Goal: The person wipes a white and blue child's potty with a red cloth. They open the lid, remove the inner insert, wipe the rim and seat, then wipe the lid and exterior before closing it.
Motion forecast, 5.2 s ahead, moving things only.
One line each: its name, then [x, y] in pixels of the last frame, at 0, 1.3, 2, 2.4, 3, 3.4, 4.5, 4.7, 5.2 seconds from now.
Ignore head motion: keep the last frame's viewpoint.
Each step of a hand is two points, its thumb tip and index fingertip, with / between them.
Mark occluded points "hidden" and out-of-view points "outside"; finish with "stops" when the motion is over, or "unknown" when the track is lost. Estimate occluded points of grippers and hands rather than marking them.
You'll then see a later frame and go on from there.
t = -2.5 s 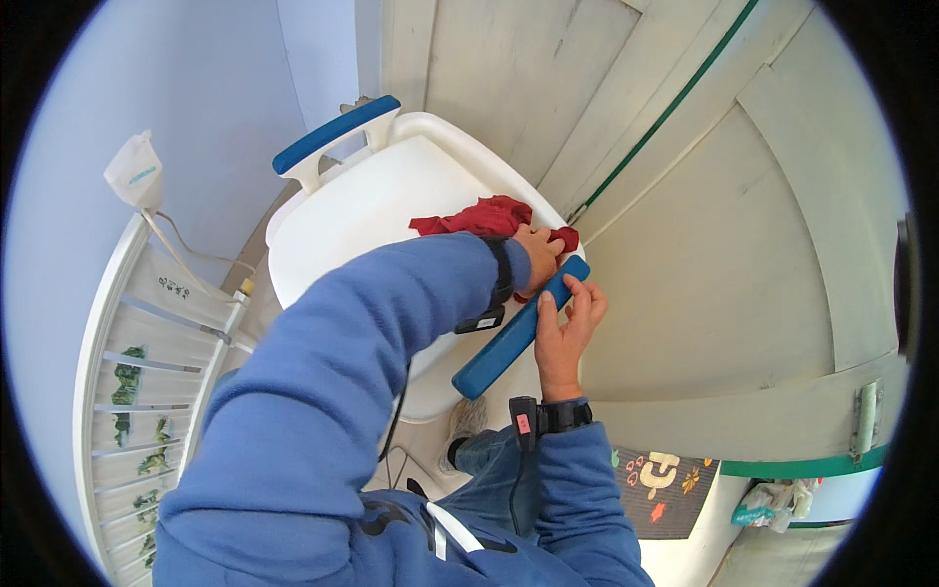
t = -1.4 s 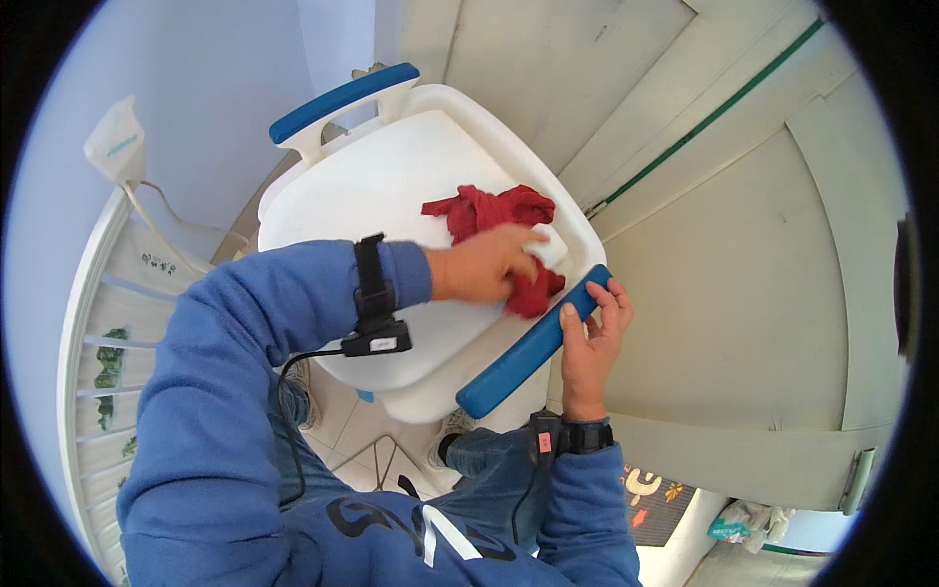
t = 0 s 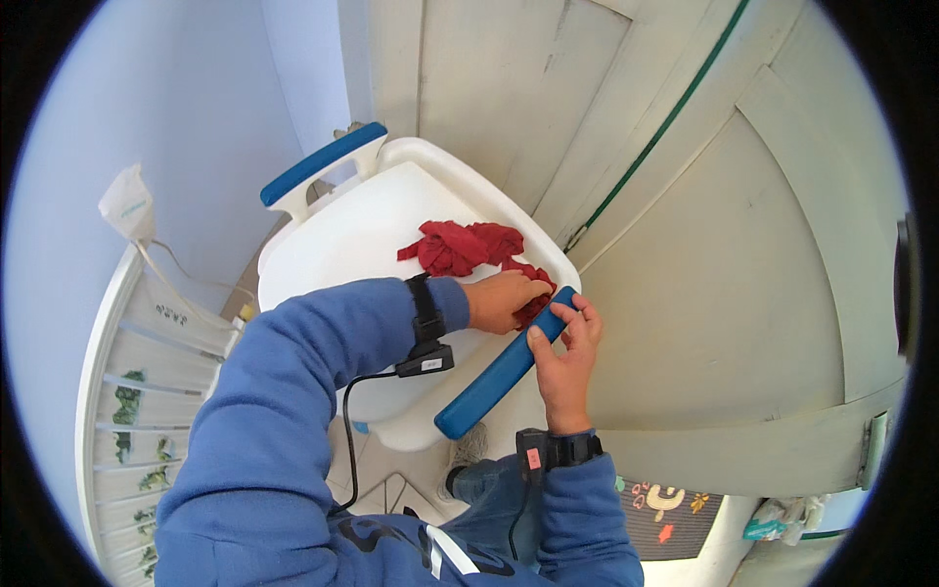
red cloth: [478, 249] [511, 277] [483, 265] [513, 276] [468, 263] [515, 277] [316, 295] [316, 232] [411, 182]
left hand: [519, 323]/[547, 296] [533, 259]/[532, 252] [496, 225]/[487, 218] [531, 257]/[529, 245] [457, 183]/[447, 179] [540, 255]/[534, 252] [303, 332]/[314, 314] [314, 249]/[321, 232] [407, 193]/[423, 178]
right hand: [533, 333]/[552, 310] [531, 335]/[539, 314] [528, 332]/[536, 316] [533, 332]/[538, 315] [528, 330]/[534, 313] [529, 326]/[535, 309] [540, 312]/[543, 296] [541, 313]/[543, 295] [536, 322]/[536, 305]

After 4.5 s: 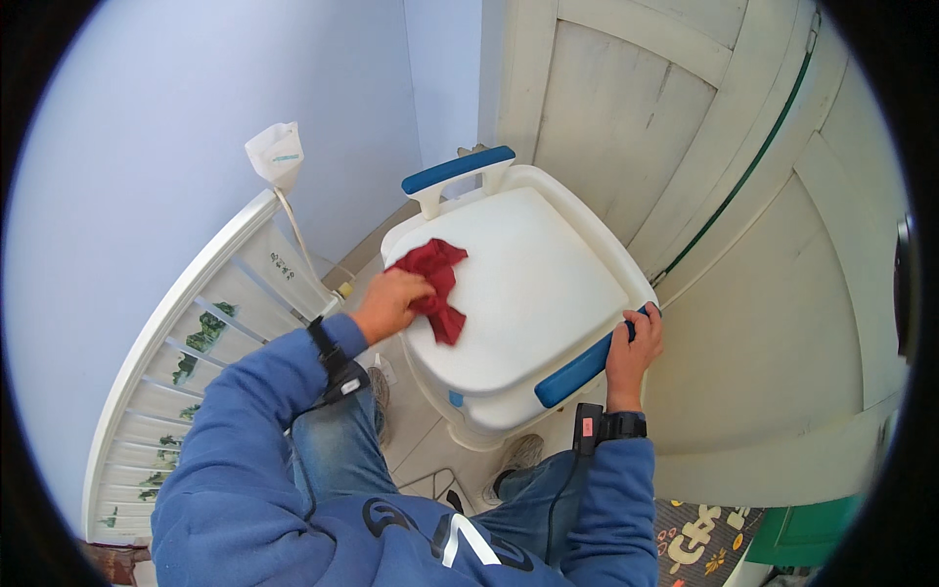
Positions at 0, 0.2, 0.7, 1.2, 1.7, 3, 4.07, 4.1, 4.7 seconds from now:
red cloth: [434, 279] [440, 228] [526, 205] [587, 299] [472, 301] [421, 246] [401, 259] [392, 268] [393, 266]
left hand: [414, 308]/[429, 294] [436, 242]/[444, 229] [521, 213]/[536, 203] [564, 330]/[591, 331] [467, 336]/[485, 306] [384, 275]/[397, 279] [425, 307]/[415, 291] stops
right hand: [622, 329]/[626, 315] [622, 329]/[626, 315] [618, 336]/[620, 321] [623, 330]/[624, 316] [614, 332]/[633, 300] [428, 263]/[425, 238] [407, 257]/[408, 245] [397, 271]/[395, 256] [401, 272]/[391, 254]

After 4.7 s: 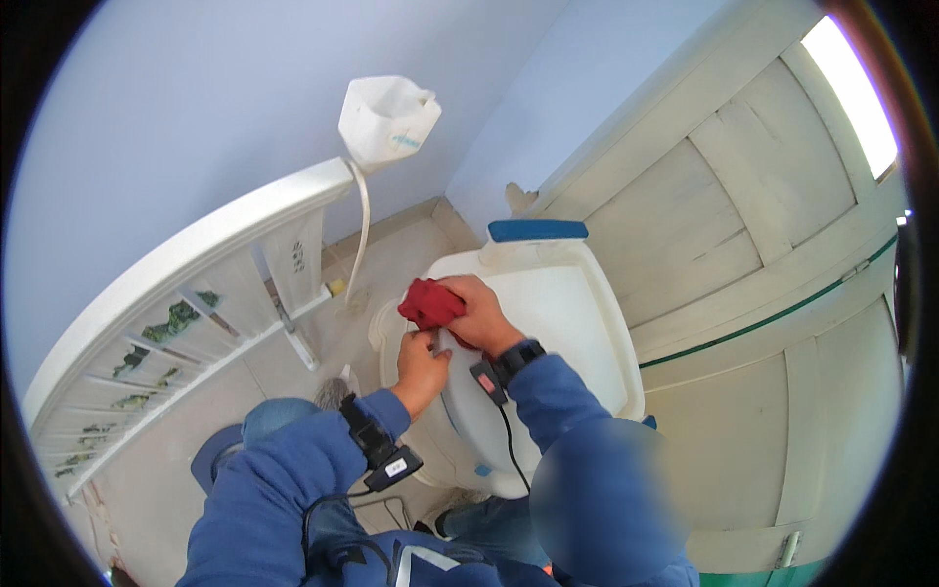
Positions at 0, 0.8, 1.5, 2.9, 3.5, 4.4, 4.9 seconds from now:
red cloth: [433, 304] [559, 297] [555, 292] [536, 283] [507, 339] [561, 341] [502, 299]
left hand: [450, 354]/[439, 335] [453, 357]/[423, 319] [454, 355]/[424, 318] [462, 354]/[427, 317] [471, 350]/[436, 314] [477, 314]/[444, 315] [456, 312]/[423, 314]
right hand: [441, 314]/[435, 290] [579, 264]/[592, 249] [566, 266]/[565, 254] [534, 277]/[533, 258] [521, 355]/[517, 328] [550, 341]/[555, 317] [506, 309]/[510, 275]

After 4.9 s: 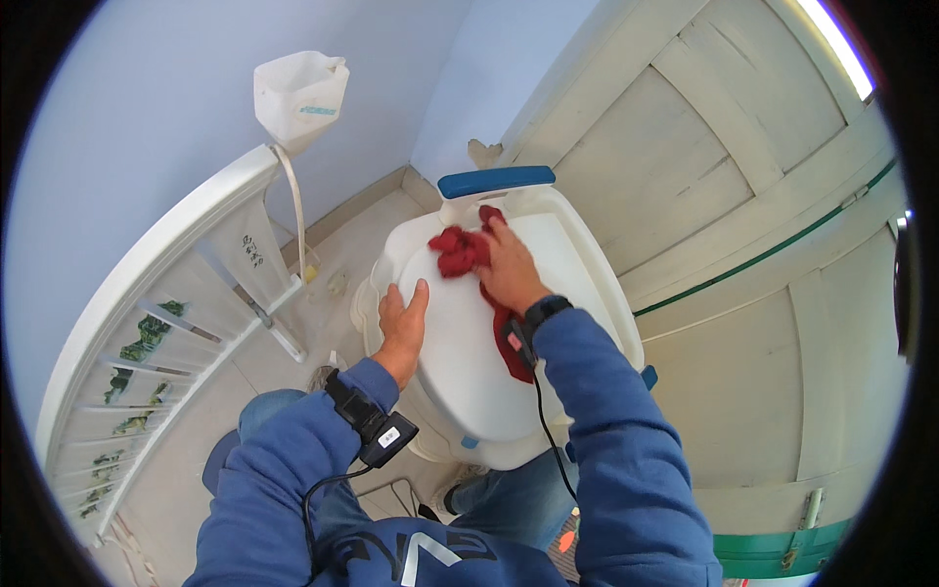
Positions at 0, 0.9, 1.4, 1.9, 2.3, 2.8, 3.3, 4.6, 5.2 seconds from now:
red cloth: [472, 260] [506, 335] [433, 396] [494, 394] [543, 334] [580, 272] [441, 270] [479, 392] [487, 455]
left hand: [422, 280]/[393, 287] [426, 269]/[404, 271] [390, 251]/[395, 274] [430, 287]/[415, 265] [448, 319]/[436, 271] [467, 312]/[434, 264] [414, 253]/[430, 261] [441, 345]/[448, 315] [440, 350]/[443, 310]
right hand: [478, 270]/[477, 234] [480, 364]/[532, 329] [455, 419]/[439, 398] [494, 418]/[519, 385] [538, 333]/[532, 321] [575, 265]/[575, 259] [432, 297]/[428, 270] [482, 418]/[487, 396] [490, 468]/[492, 454]

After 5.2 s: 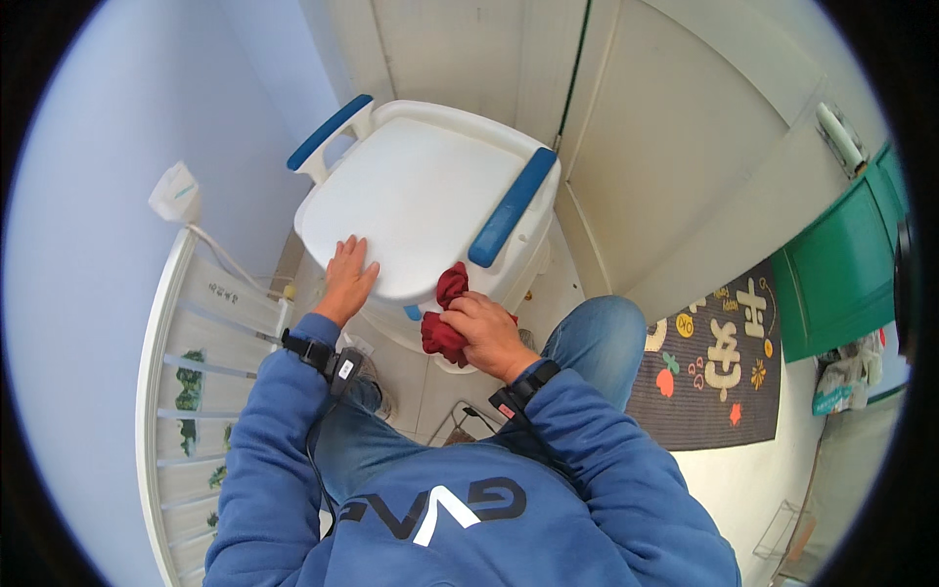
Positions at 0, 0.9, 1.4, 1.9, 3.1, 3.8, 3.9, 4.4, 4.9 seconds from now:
red cloth: [446, 320] [524, 229] [528, 225] [537, 241] [535, 208] [534, 192] [536, 193] [536, 238] [543, 234]
white potty with blue armrests: [414, 210] [414, 210] [414, 210] [414, 210] [405, 193] [396, 203] [394, 204] [401, 202] [407, 204]
left hand: [375, 267]/[362, 240] [384, 266]/[366, 236] [383, 266]/[367, 235] [376, 255]/[360, 226] [292, 174]/[289, 169] [278, 202]/[270, 197] [280, 204]/[265, 201] [315, 240]/[298, 247] [323, 242]/[313, 243]
right hand: [463, 331]/[447, 316] [519, 222]/[535, 210] [521, 211]/[540, 208] [533, 221]/[542, 214] [523, 202]/[531, 192] [518, 194]/[523, 186] [519, 193]/[525, 185] [526, 208]/[532, 200] [542, 204]/[545, 200]

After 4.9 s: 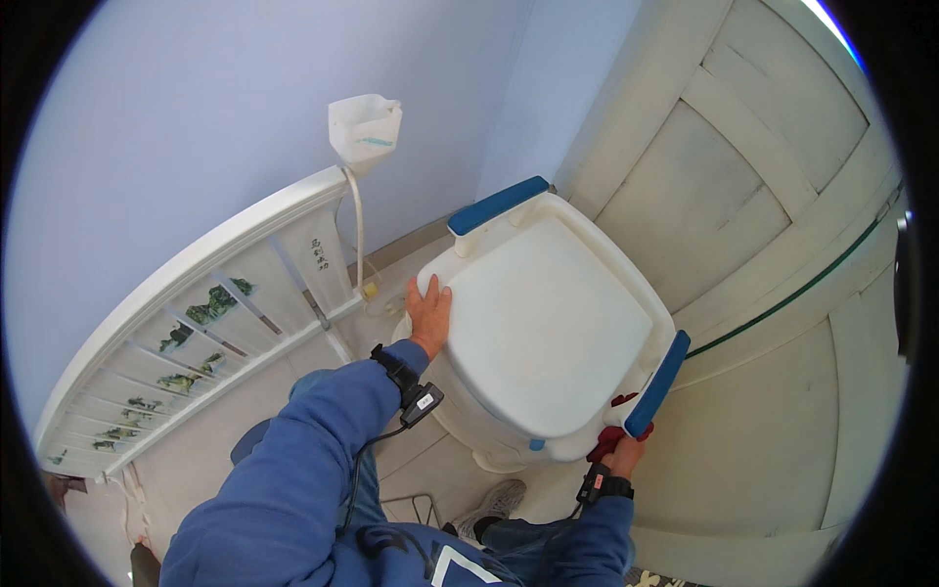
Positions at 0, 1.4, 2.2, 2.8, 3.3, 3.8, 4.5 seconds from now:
red cloth: [612, 439] [658, 440] [650, 309] [572, 218] [668, 334] [568, 214] [663, 325]
left hand: [447, 292]/[435, 278] [448, 273]/[419, 267] [482, 327]/[461, 279] [485, 333]/[465, 284] [486, 332]/[465, 285] [485, 333]/[466, 284] [493, 326]/[472, 280]
right hand: [633, 418]/[636, 413] [673, 436]/[679, 422] [662, 313]/[670, 307] [569, 210]/[570, 217] [670, 328]/[674, 329] [567, 206]/[565, 210] [663, 316]/[673, 319]

